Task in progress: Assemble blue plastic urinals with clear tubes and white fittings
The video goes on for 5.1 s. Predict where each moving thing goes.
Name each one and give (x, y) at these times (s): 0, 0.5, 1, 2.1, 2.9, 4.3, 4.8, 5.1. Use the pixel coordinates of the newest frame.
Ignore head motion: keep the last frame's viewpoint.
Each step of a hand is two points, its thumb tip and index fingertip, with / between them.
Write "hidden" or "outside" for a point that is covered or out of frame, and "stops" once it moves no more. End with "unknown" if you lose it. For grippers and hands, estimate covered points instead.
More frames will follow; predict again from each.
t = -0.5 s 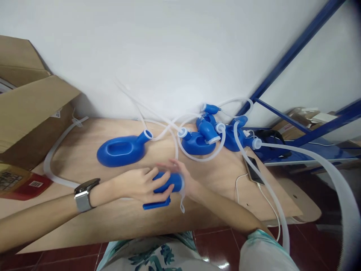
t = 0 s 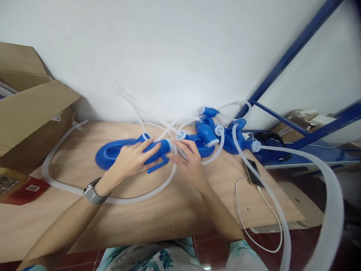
small blue funnel cup with hook and lid: (156, 151) (156, 152) (151, 153) (160, 158) hidden hidden (169, 170) (195, 175)
left hand: (158, 159)/(161, 146) (163, 163)/(160, 145) (160, 165)/(159, 146) (167, 170)/(166, 148) (163, 167)/(162, 146) (164, 170)/(165, 150) (164, 166)/(169, 162) (100, 148)/(95, 146)
right hand: (171, 155)/(171, 143) (171, 158)/(167, 155) (171, 157)/(167, 154) (184, 142)/(165, 148) (172, 159)/(167, 157) (172, 162)/(171, 162) (184, 174)/(188, 162) (204, 167)/(203, 163)

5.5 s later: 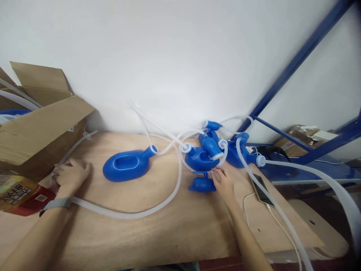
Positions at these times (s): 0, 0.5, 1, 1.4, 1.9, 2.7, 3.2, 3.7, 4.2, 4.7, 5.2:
clear corrugated tube with white cap: (129, 216) (129, 220) (153, 257) (144, 269) (188, 220) (186, 212) (183, 198) (179, 206) (176, 225) (162, 230) (164, 231)
left hand: (98, 163)/(75, 158) (97, 157)/(83, 159) (109, 140)/(106, 143) (162, 191)/(165, 182) (140, 157)/(137, 151) (138, 165)/(139, 153) (137, 167)/(136, 158) (138, 167)/(138, 155) (143, 156)/(140, 155) (142, 153)/(138, 158) (141, 156)/(138, 158)
right hand: (213, 171)/(211, 170) (175, 200)/(172, 198) (168, 175)/(165, 160) (170, 128)/(167, 134) (160, 141)/(165, 145) (151, 159)/(144, 154) (148, 164)/(143, 161) (148, 157)/(144, 151) (146, 159)/(141, 154) (143, 155)/(142, 154) (139, 156)/(141, 155)

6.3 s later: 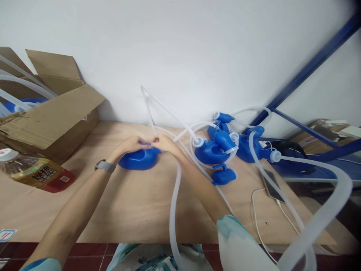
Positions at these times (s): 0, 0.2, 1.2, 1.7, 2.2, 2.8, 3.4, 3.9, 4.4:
small blue funnel cup with hook and lid: (224, 176) (224, 176) (206, 176) (165, 158) (142, 154) (142, 154) (141, 154) (141, 155) (146, 159)
blue plastic urinal bottle: (139, 157) (139, 157) (117, 127) stops
clear corrugated tube with white cap: (173, 230) (169, 231) (154, 238) (154, 238) (134, 237) (150, 227) (144, 233) (139, 237) (145, 241)
left hand: (153, 147)/(141, 150) (153, 148)/(141, 150) (148, 156)/(150, 142) (162, 168)/(157, 147) (138, 161)/(135, 146) (138, 160)/(137, 148) (136, 160)/(140, 151) (137, 160)/(139, 151) (143, 165)/(144, 153)
right hand: (150, 145)/(152, 145) (155, 146)/(155, 140) (202, 186)/(202, 162) (181, 154)/(180, 144) (195, 169)/(187, 161) (181, 151)/(179, 143) unknown

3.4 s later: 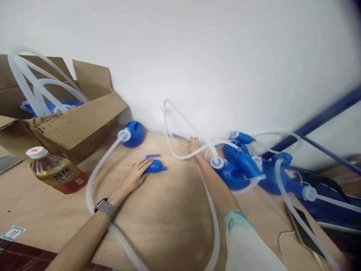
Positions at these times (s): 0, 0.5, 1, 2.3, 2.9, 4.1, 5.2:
small blue funnel cup with hook and lid: (155, 166) (155, 167) (160, 173) (191, 162) (190, 172) (203, 186) (198, 177)
clear corrugated tube with white cap: (148, 263) (142, 267) outside (149, 250) (153, 260) outside outside
left hand: (148, 171)/(153, 161) (149, 171)/(152, 161) (155, 178)/(157, 164) (173, 166)/(189, 158) (181, 180)/(187, 161) (204, 182)/(198, 181) (195, 187)/(190, 163)

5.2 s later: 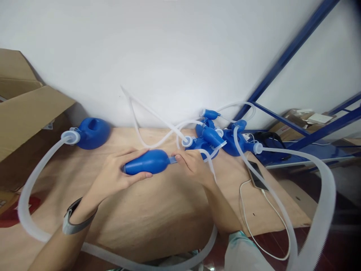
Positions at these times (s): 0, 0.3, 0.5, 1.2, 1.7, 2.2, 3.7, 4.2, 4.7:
small blue funnel cup with hook and lid: (147, 163) (151, 162) (151, 164) (145, 158) (148, 158) (147, 158) hidden (77, 110) (85, 107)
blue plastic urinal bottle: (92, 132) (92, 132) (92, 132) (92, 132) (92, 132) (92, 132) (92, 132) (102, 131) (105, 135)
clear corrugated tube with white cap: (135, 264) (136, 267) (137, 269) (128, 270) (133, 269) (133, 270) (123, 244) stops
left hand: (153, 173)/(149, 150) (153, 171)/(152, 149) (153, 172)/(153, 150) (148, 164)/(143, 141) (151, 167)/(147, 145) (150, 165)/(145, 145) unknown
right hand: (176, 154)/(170, 160) (176, 151)/(176, 164) (176, 150)/(177, 165) (177, 153)/(164, 156) (174, 154)/(175, 166) (169, 154)/(175, 166) (142, 174)/(140, 168) (100, 147)/(108, 130) (109, 145)/(108, 128)

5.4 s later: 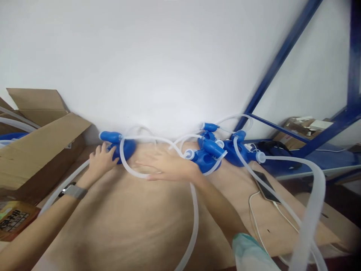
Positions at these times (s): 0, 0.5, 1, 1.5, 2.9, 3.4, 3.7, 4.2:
blue plastic urinal bottle: (121, 150) (109, 144) (106, 147) (115, 150) stops
assembled blue urinal with funnel and tube: (205, 160) (205, 160) (202, 160) (192, 160) (184, 155) (176, 158) (173, 144) (130, 153)
assembled blue urinal with funnel and tube: (207, 139) (207, 139) (207, 139) (207, 139) (207, 139) (207, 139) (209, 145) (199, 155)
left hand: (122, 153)/(118, 148) (93, 148)/(95, 143) (97, 145)/(94, 144) outside/(194, 258) (179, 155)/(177, 143) (169, 150)/(176, 143) (148, 134)/(148, 126) (118, 147)/(114, 142)
right hand: (145, 179)/(135, 166) (196, 206)/(190, 196) (213, 154)/(222, 144) (204, 160)/(204, 147) (193, 170)/(197, 154) (193, 170)/(195, 157) (191, 169)/(189, 164) (167, 193)/(165, 191)

